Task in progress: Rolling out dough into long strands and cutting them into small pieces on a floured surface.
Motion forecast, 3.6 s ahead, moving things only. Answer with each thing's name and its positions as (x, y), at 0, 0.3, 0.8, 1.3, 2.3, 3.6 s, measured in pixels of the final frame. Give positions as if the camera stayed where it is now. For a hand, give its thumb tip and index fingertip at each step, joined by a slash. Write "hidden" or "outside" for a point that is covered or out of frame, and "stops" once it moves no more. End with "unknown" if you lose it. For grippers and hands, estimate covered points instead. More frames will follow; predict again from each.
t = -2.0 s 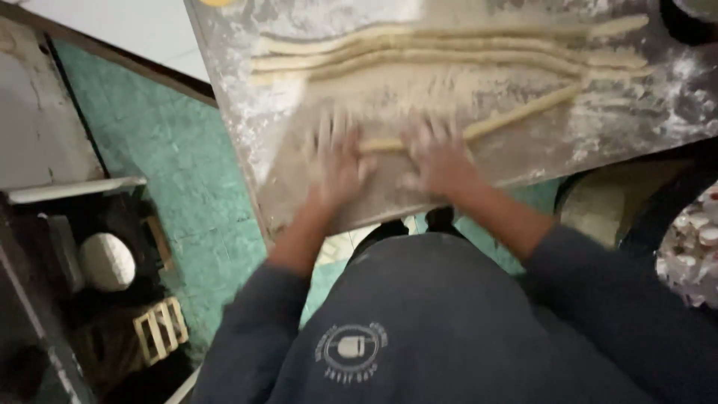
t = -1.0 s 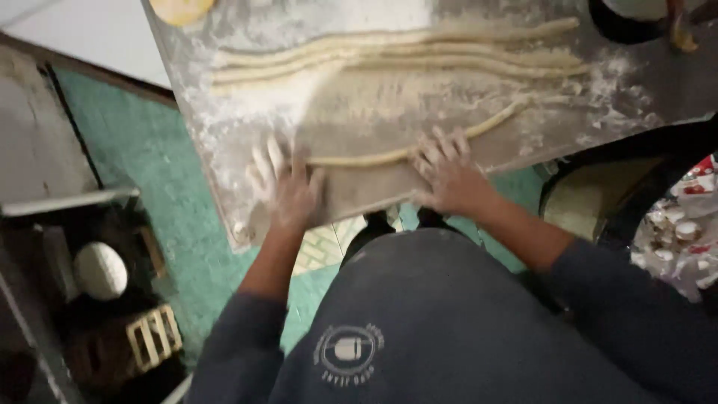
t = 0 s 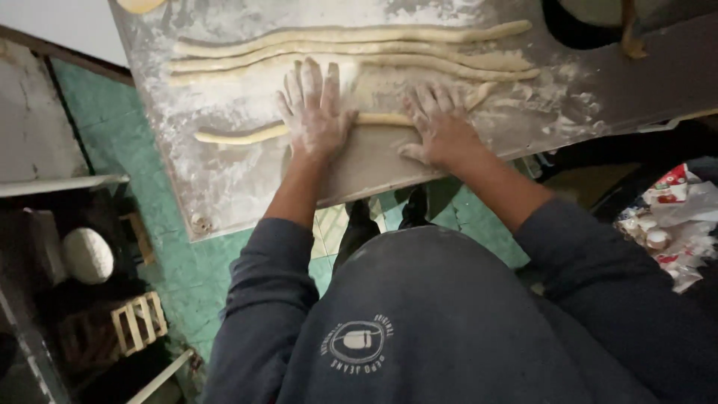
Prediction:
long dough strand: (357, 118) (350, 127) (350, 115) (355, 133) (365, 118) (354, 97)
left hand: (360, 115)/(335, 71) (429, 146)/(414, 111) (424, 138)/(413, 93) (437, 156)/(424, 111) (458, 133)/(448, 81) (303, 119)/(289, 78)
right hand: (401, 161)/(404, 104) (418, 177)/(420, 126) (434, 166)/(441, 112) (440, 182)/(449, 125) (467, 148)/(486, 93) (354, 134)/(368, 81)

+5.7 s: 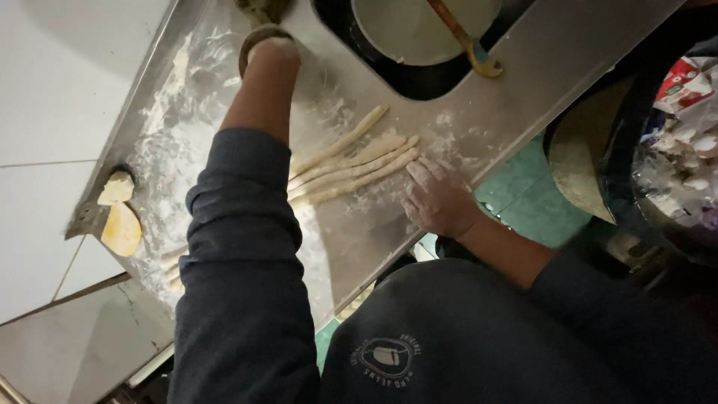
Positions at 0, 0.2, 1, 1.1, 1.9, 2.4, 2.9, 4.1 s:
dough piece / strand: (116, 187) (116, 187) (116, 187) hidden hidden hidden hidden (300, 270)
right hand: (404, 204)/(410, 182) (404, 202)/(409, 181) (410, 200)/(405, 164) (413, 201)/(411, 163) (420, 192)/(414, 152) (455, 165)/(456, 123) (428, 188)/(422, 147) (423, 176)/(431, 135)

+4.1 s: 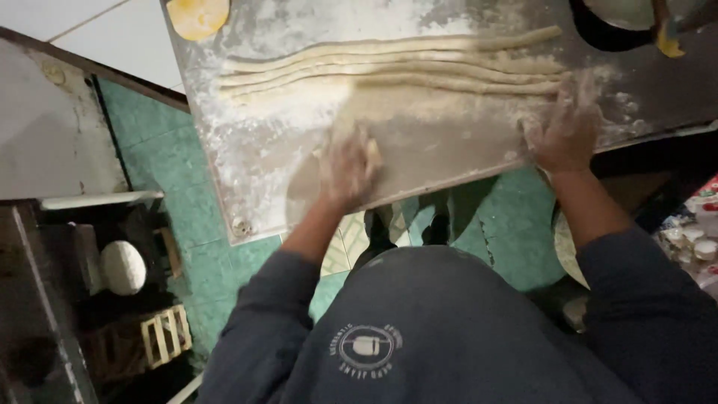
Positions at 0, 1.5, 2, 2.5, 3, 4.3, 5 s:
dough piece / strand: (353, 151) (377, 156) (371, 165) (377, 145) (374, 157) (383, 171) (374, 140)
left hand: (379, 165)/(366, 137) (376, 163)/(375, 144) (391, 178)/(396, 144) (390, 164)/(395, 121) (390, 178)/(389, 125) (388, 198)/(380, 162) (375, 146)/(359, 106)
right hand: (525, 120)/(566, 80) (394, 164)/(389, 136) (362, 195)/(365, 143) (363, 155)/(380, 103) (366, 172)/(377, 116) (381, 211)/(373, 166) (378, 166)/(382, 118)

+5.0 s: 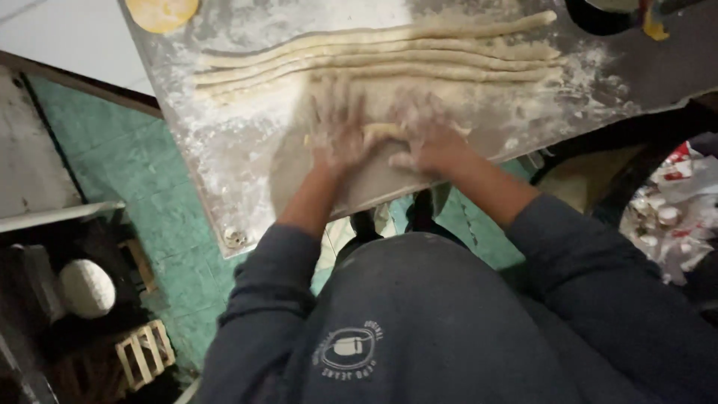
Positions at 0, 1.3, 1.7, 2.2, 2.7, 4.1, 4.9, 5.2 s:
dough piece / strand: (387, 131) (386, 143) (389, 135) (391, 138) (387, 149) (381, 149) (385, 151) (372, 126)
left hand: (391, 138)/(373, 96) (365, 158)/(342, 115) (355, 144)/(335, 103) (351, 159)/(336, 120) (351, 181)/(340, 143) (419, 182)/(409, 136) (396, 181)/(380, 139) (359, 135)/(338, 98)
right hand: (394, 159)/(399, 108) (383, 181)/(378, 126) (390, 168)/(390, 104) (401, 180)/(401, 120) (363, 217)/(358, 156) (420, 195)/(424, 137) (442, 206)/(443, 145) (411, 175)/(418, 115)

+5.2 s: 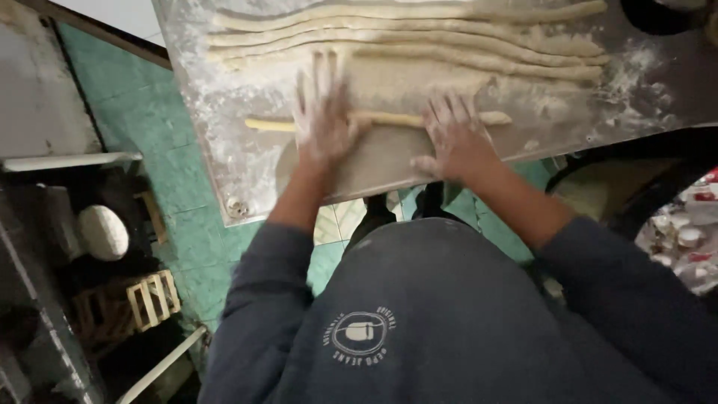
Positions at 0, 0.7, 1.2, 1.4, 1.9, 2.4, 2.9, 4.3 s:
dough piece / strand: (379, 118) (379, 140) (462, 110) (588, 69) (423, 121) (452, 123) (433, 111) (416, 123)
left hand: (365, 125)/(347, 86) (360, 164)/(347, 119) (537, 93)/(526, 58) (630, 47)/(640, 7) (331, 119)/(302, 106) (390, 132)/(379, 95) (365, 114)/(351, 71) (323, 166)/(313, 128)
right hand: (414, 172)/(428, 111) (454, 158)/(465, 130) (582, 97)/(606, 61) (502, 149)/(530, 88) (511, 143)/(515, 130) (390, 173)/(393, 117) (372, 157)/(383, 104) (350, 186)/(353, 126)

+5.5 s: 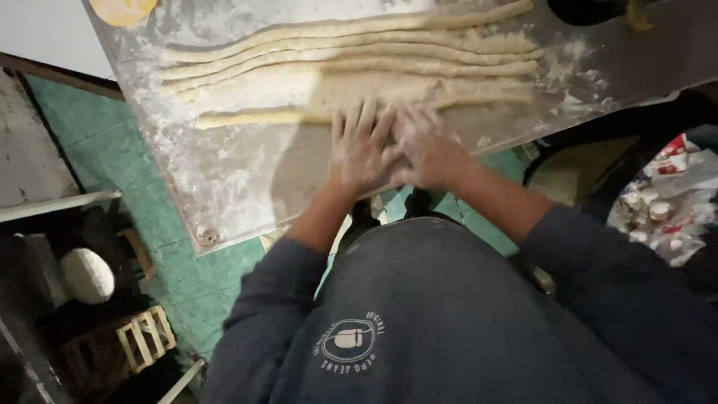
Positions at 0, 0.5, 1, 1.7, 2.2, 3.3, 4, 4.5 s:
dough piece / strand: (365, 117) (378, 142) (378, 117) (370, 133) (333, 128) (307, 126) (343, 74) (343, 74)
left hand: (403, 152)/(391, 110) (408, 169)/(386, 123) (426, 136)/(396, 83) (361, 132)/(338, 98) (292, 126)/(267, 95) (256, 137)/(227, 101) (269, 114)/(266, 119) (360, 105)/(357, 89)
right hand: (394, 182)/(392, 129) (414, 185)/(413, 126) (410, 168)/(405, 123) (406, 169)/(402, 108) (309, 175)/(308, 120) (283, 160)/(283, 101) (388, 139)/(388, 104) (428, 130)/(433, 109)

